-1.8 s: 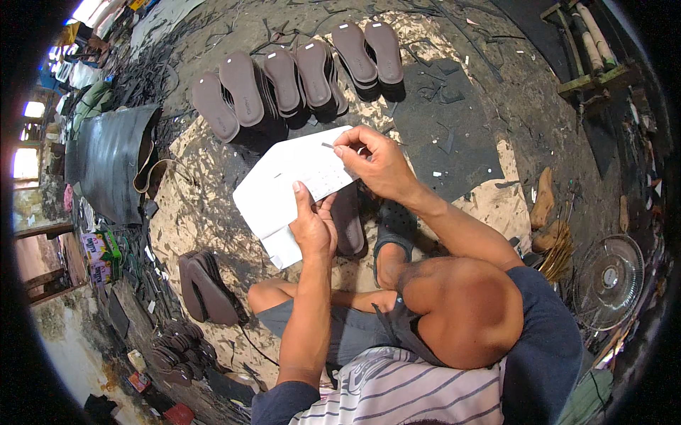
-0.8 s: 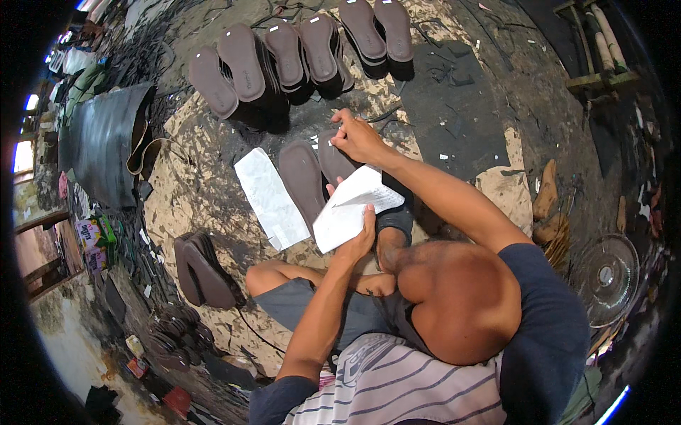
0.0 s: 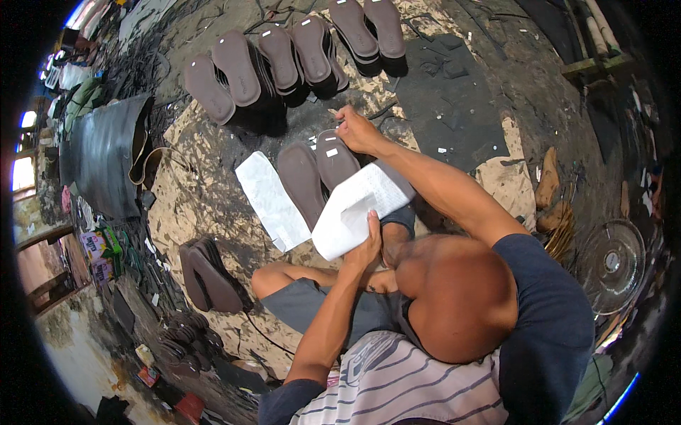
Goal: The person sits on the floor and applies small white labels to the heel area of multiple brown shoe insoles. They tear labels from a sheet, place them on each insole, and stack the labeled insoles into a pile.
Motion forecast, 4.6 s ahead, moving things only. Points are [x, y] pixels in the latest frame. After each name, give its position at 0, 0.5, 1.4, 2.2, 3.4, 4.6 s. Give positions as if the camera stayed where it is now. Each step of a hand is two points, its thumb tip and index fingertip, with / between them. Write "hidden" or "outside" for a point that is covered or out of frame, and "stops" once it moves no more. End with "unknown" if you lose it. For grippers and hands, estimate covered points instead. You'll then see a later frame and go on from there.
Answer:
white label sheet: [360, 208] [321, 188] [308, 170] [291, 150] [277, 151] [333, 209]
brown insole: [338, 168] [323, 141] [329, 149] [423, 127] stops
small thin metal tool: [334, 112] hidden hidden hidden [336, 95] [334, 118]
small white label: [331, 153] [323, 137] [319, 135] [413, 96] stops
left hand: [375, 223]/[364, 209] [341, 194]/[339, 191] [310, 178]/[317, 176] [303, 146]/[309, 139] [321, 152]/[311, 142] [350, 203]/[357, 200]
right hand: [332, 133]/[337, 124] [329, 148]/[335, 130] [326, 150]/[332, 136] [361, 120]/[360, 106] [337, 139]/[343, 98] [333, 138]/[336, 114]

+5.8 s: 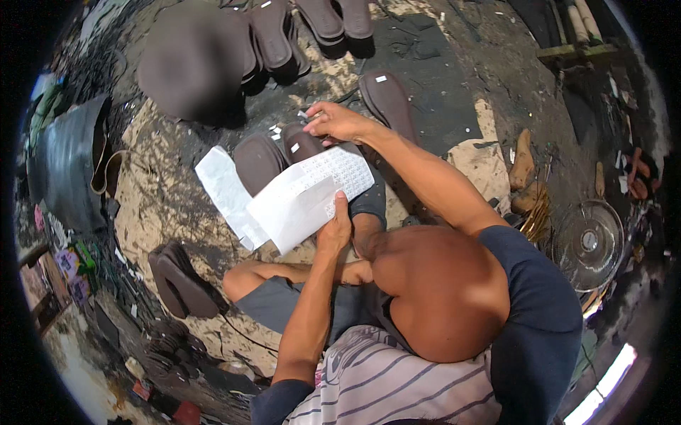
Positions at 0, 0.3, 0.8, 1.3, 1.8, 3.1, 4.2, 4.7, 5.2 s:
white label sheet: [309, 195] [304, 196] [327, 202] [330, 201] [316, 186] [258, 164] [236, 160] [224, 177] [225, 166]
brown insole: [305, 151] [303, 148] [330, 164] [330, 164] [328, 149] [398, 111] stops
brown insole: hidden [298, 138] [298, 138] [298, 138] [348, 123] hidden hidden hidden hidden
small thin metal tool: [303, 115] [302, 113] hidden hidden hidden hidden [298, 128] [283, 126] [282, 102]
small white label: [295, 148] [292, 146] [320, 156] [320, 156] [317, 136] [387, 71] stops
small white label: hidden hidden [313, 127] [320, 138] [327, 120] hidden hidden hidden hidden
left hand: [341, 194]/[332, 187] [339, 192]/[335, 182] [357, 209]/[350, 202] [358, 207]/[351, 199] [353, 194]/[345, 185] [272, 159]/[272, 147] [263, 152]/[268, 134] [276, 154]/[269, 145] [275, 152]/[274, 144]
right hand: [309, 132]/[307, 118] [310, 134]/[307, 115] [313, 128]/[325, 131] [320, 135]/[329, 121] [330, 130]/[338, 112] [337, 99]/[335, 85] [294, 135]/[292, 125] [289, 144]/[288, 135] [288, 141]/[290, 103]

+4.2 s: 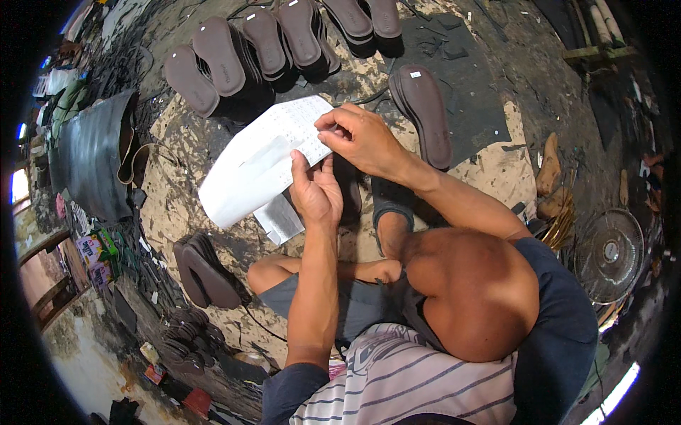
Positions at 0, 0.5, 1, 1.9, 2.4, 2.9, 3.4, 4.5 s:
white label sheet: [266, 159] [254, 176] [255, 166] [251, 177] [247, 185] [254, 167] [257, 175] [228, 206]
small thin metal tool: [328, 130] [313, 127] [312, 104] [307, 104] [304, 102] [330, 133] [328, 75] hidden
small white label: hidden hidden hidden hidden hidden [306, 137] [317, 117] [323, 127]
left hand: [293, 152]/[298, 135] [306, 154]/[299, 146] [305, 153]/[304, 145] [308, 152]/[300, 144] [304, 152]/[308, 143] [307, 149]/[306, 142] [282, 158]/[277, 153] [234, 208]/[238, 199]
right hand: [324, 136]/[322, 127] [319, 145]/[318, 136] [318, 143]/[320, 105] [314, 147]/[318, 104] [311, 149]/[315, 104] [315, 142]/[316, 96] [325, 117]/[337, 82] [338, 117]/[348, 82]

